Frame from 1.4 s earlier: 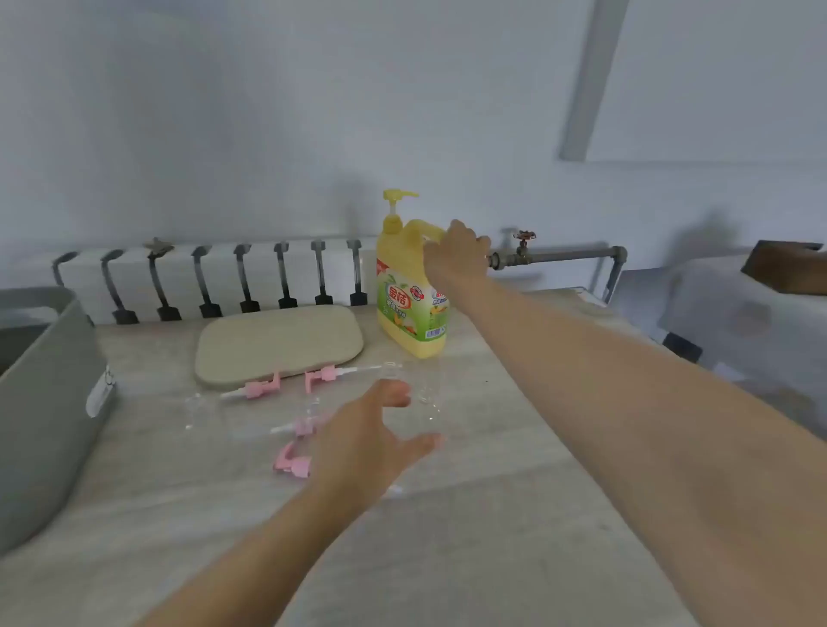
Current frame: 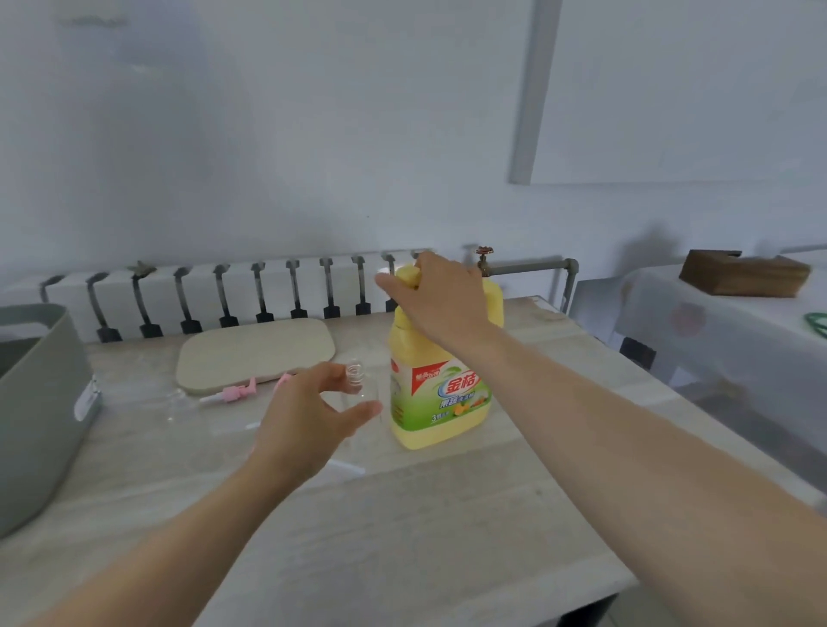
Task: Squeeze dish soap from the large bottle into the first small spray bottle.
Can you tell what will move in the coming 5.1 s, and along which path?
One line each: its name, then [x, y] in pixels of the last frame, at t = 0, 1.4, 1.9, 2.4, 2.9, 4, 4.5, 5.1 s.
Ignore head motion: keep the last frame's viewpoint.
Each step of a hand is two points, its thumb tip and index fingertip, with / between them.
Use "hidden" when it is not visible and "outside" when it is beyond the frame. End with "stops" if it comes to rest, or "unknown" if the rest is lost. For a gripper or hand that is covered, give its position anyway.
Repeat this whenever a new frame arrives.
large yellow dish soap bottle: [441, 372] [439, 373] [440, 374] [438, 374] [437, 372] [440, 372] [423, 378] [409, 381]
small clear plastic bottle: [354, 403] [338, 321] [346, 313] [349, 305] [350, 302] [352, 300] [325, 303] [311, 309]
left hand: [381, 401]/[356, 371] [367, 327]/[343, 295] [369, 317]/[346, 283] [370, 307]/[354, 264] [374, 305]/[355, 264] [380, 306]/[358, 271] [352, 310]/[332, 271] [337, 316]/[313, 283]
right hand: [380, 269]/[414, 282] [399, 265]/[394, 276] [411, 285]/[404, 295] [405, 266]/[403, 280] [423, 285]/[412, 289] [390, 251]/[403, 277] [375, 262]/[382, 290] [369, 279]/[366, 302]

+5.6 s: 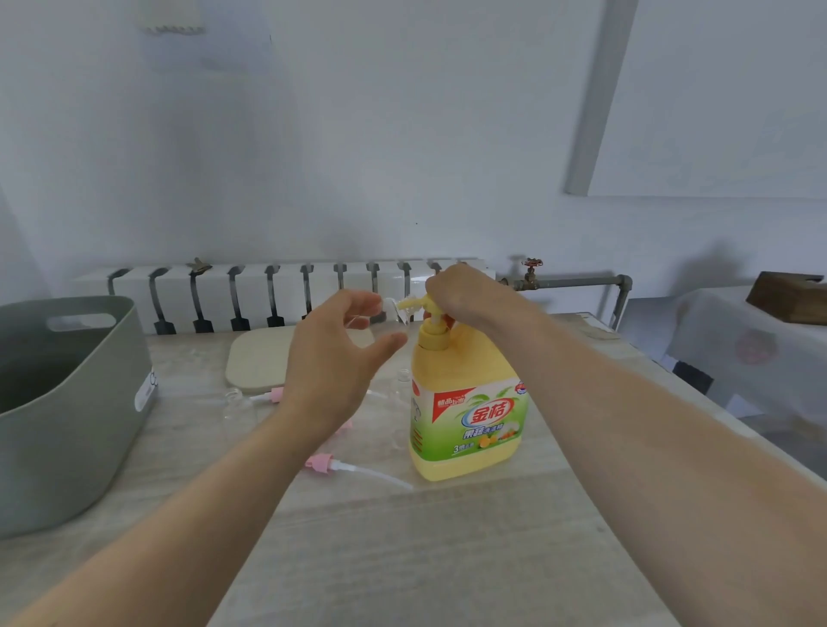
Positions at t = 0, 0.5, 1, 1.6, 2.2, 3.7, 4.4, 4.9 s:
left hand: [404, 329]/[382, 296] [403, 334]/[380, 300] [382, 328]/[363, 290] [396, 316]/[380, 276] [398, 326]/[380, 286] [393, 320]/[375, 282] [399, 332]/[379, 292] [399, 322]/[379, 284]
right hand: [444, 301]/[438, 305] [446, 294]/[444, 304] [436, 282]/[431, 314] [446, 292]/[432, 306] [457, 302]/[444, 303] [439, 289]/[436, 304] [453, 306]/[449, 307] [435, 287]/[425, 316]

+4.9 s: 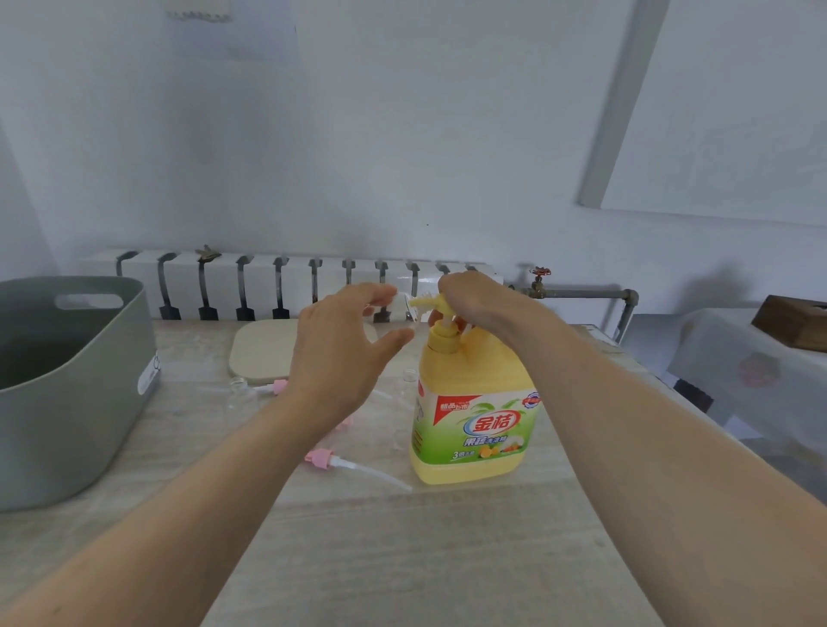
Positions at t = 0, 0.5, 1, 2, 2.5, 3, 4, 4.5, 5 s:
right hand: [448, 289]/[436, 317] [465, 306]/[453, 307] [451, 295]/[443, 311] [460, 306]/[457, 307] [450, 291]/[442, 309] [453, 292]/[447, 308] [451, 293]/[445, 308] [459, 304]/[455, 300] [448, 289]/[444, 308]

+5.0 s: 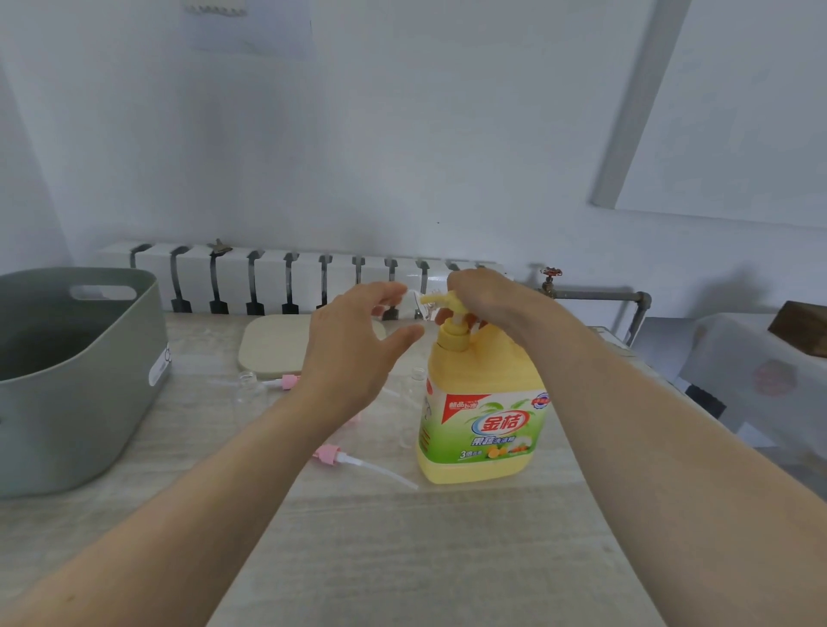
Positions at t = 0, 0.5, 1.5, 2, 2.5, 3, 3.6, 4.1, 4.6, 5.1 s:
left hand: [421, 321]/[404, 281] [421, 319]/[403, 278] [421, 321]/[404, 279] [419, 330]/[404, 290] [421, 322]/[405, 281] [420, 328]/[404, 286] [422, 325]/[406, 283] [410, 333]/[403, 282] [409, 343]/[406, 299] [412, 332]/[406, 287]
right hand: [459, 287]/[455, 307] [462, 290]/[453, 308] [464, 288]/[456, 309] [465, 302]/[466, 303] [459, 288]/[452, 306] [467, 300]/[466, 302] [462, 288]/[455, 306] [462, 291]/[456, 311] [468, 304]/[467, 305] [460, 286]/[458, 306]

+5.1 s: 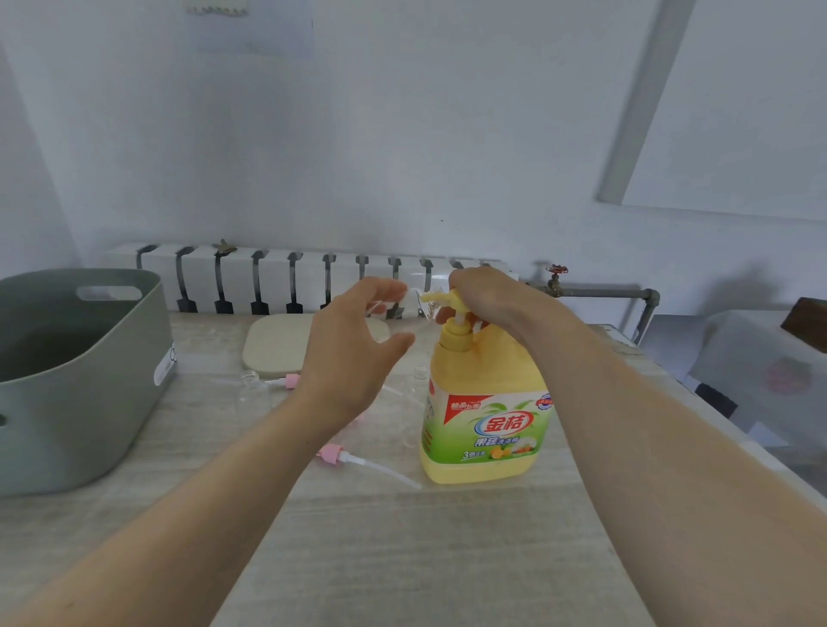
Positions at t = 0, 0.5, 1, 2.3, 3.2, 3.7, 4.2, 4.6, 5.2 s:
right hand: [462, 285]/[460, 305] [469, 294]/[464, 304] [463, 291]/[467, 302] [463, 284]/[457, 311] [472, 302]/[475, 301] [465, 307]/[458, 322] [471, 305]/[470, 302] [464, 292]/[452, 314] [474, 301]/[465, 312]

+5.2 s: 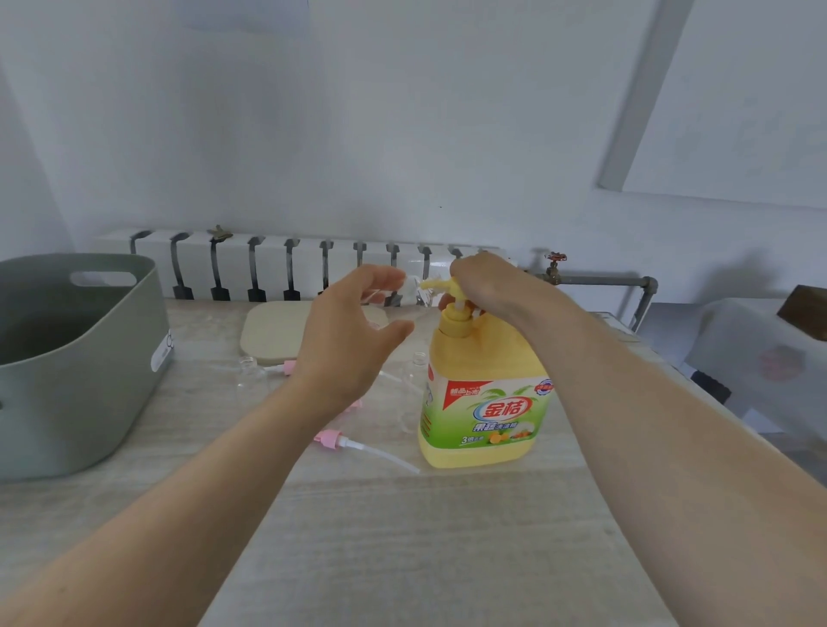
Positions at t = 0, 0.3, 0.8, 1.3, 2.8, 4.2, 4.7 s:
right hand: [473, 286]/[465, 297] [471, 288]/[474, 284] [461, 269]/[454, 294] [459, 271]/[454, 291] [466, 274]/[460, 302] [465, 276]/[458, 299] [471, 289]/[465, 289]

